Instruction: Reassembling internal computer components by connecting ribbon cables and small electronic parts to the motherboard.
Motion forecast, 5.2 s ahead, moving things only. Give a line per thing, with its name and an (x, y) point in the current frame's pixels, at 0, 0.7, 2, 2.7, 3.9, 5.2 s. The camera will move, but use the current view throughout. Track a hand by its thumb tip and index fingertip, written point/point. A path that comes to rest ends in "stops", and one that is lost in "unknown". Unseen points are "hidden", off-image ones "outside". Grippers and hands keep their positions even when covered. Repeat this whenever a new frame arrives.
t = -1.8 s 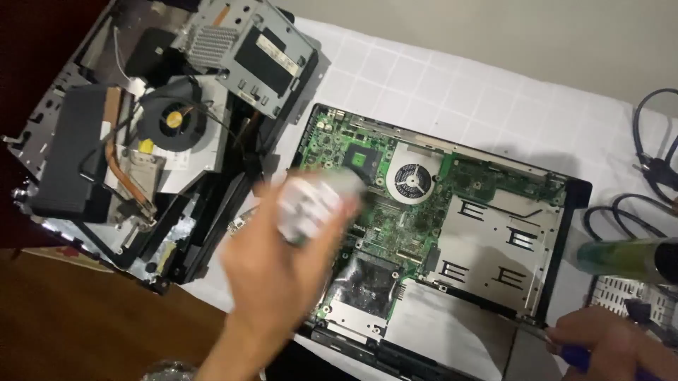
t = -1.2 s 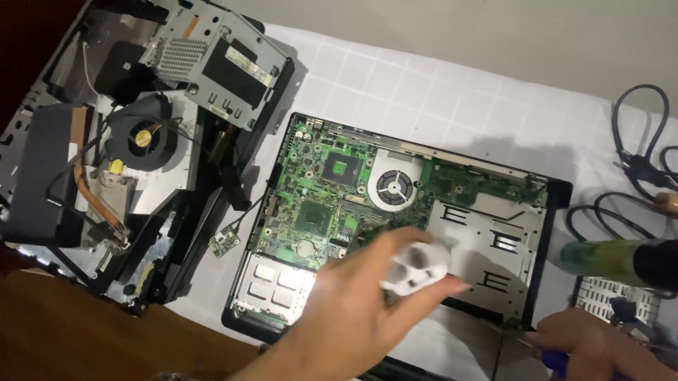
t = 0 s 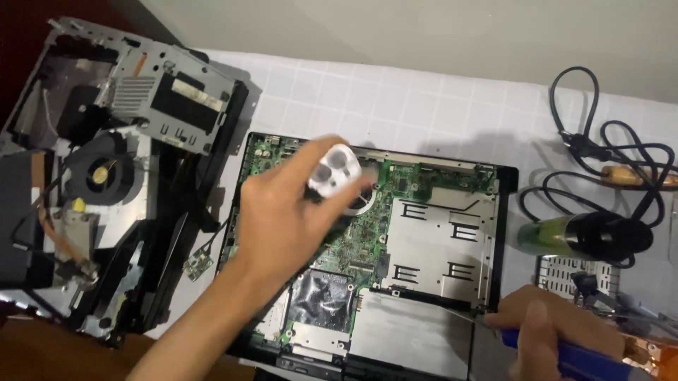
white cleaning brush with black bristles: (337, 174) (362, 219) (254, 157) (267, 152) (218, 211) (227, 232)
blue-handled screwdriver: (535, 344) (534, 342) (536, 328) (447, 295) (473, 298) (479, 293)
left hand: (371, 183)/(353, 159) (353, 240)/(371, 246) (290, 168)/(277, 142) (293, 173)/(300, 159) (241, 206)/(228, 185) (237, 264)/(251, 229)
right hand: (529, 288)/(483, 327) (538, 290)/(490, 325) (547, 266)/(495, 307) (451, 287)/(415, 276) (478, 316)/(464, 284) (490, 308)/(466, 278)

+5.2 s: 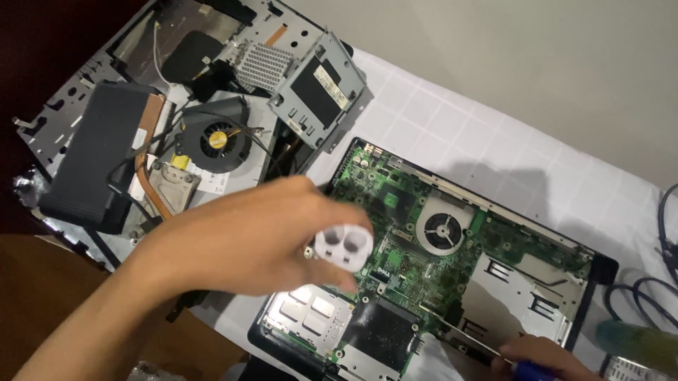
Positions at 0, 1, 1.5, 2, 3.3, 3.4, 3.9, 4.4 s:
white cleaning brush with black bristles: (343, 247) (351, 157) (379, 149) (360, 188) (309, 284) (305, 292) (474, 352) (433, 299)
blue-handled screwdriver: (519, 366) (488, 347) (479, 342) (495, 359) outside outside outside outside
left hand: (352, 286)/(364, 250) (384, 177)/(371, 152) (404, 165)/(396, 146) (385, 198)/(373, 171) (326, 296)/(306, 248) (323, 310)/(305, 262) (486, 380)/(504, 349) (443, 340)/(461, 299)

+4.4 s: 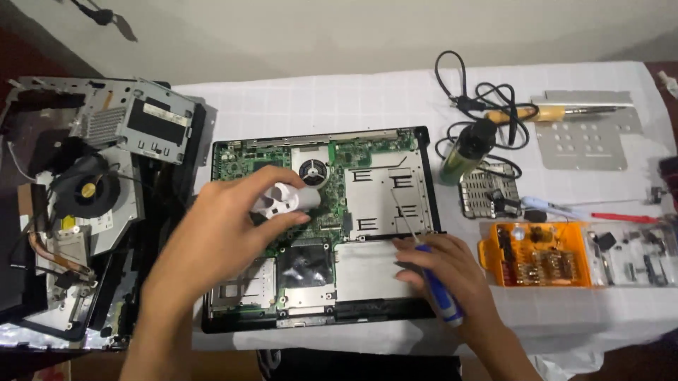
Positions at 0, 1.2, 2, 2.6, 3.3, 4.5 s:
white cleaning brush with black bristles: (286, 201) (415, 116) (362, 117) (312, 149) (208, 228) (280, 278)
blue-handled screwdriver: (432, 275) (418, 260) (420, 258) (423, 258) (428, 256) (426, 262)
left hand: (305, 222)/(308, 193) (427, 136)/(424, 115) (376, 139)/(365, 115) (332, 160)/(313, 139) (237, 226)/(225, 219) (302, 300)/(306, 269)
right hand: (402, 283)/(400, 258) (390, 263)/(388, 253) (393, 265)/(389, 253) (402, 261)/(393, 255) (403, 259)/(396, 250) (399, 262)/(390, 250)

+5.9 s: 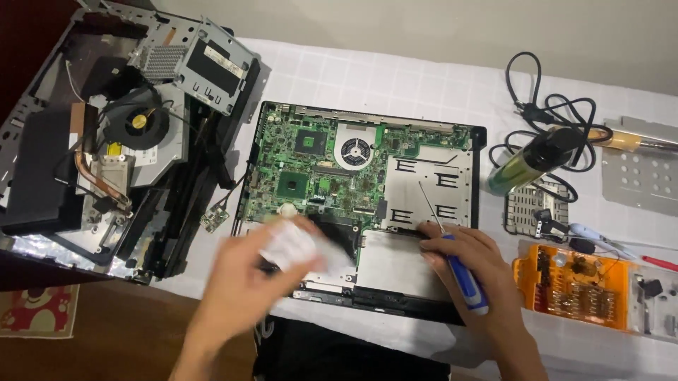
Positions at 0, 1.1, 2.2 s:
white cleaning brush with black bristles: (302, 249) (412, 187) (611, 259)
blue-handled screwdriver: (458, 267) (554, 313) (664, 332)
left hand: (309, 264)/(308, 235) (408, 206)/(407, 167) (552, 269)/(530, 252)
right hand: (428, 260)/(421, 248) (593, 331)/(505, 276) (594, 298)/(633, 282)

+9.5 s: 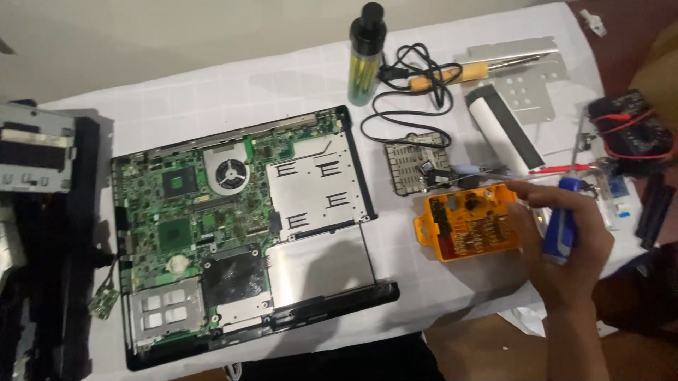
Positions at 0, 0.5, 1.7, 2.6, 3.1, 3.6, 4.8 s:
blue-handled screwdriver: (564, 210) (622, 198) (526, 179) (448, 206) (406, 211) (404, 222) hidden
light blue plastic pry tool: (471, 170) (471, 170) (460, 210) (498, 212) (515, 213) (452, 194) (184, 237)
right hand: (515, 204)/(537, 202) (562, 192)/(583, 192) (458, 208)/(498, 184) (461, 240)/(443, 182) (519, 196)/(510, 172) (469, 180)/(470, 157) (165, 238)/(147, 214)

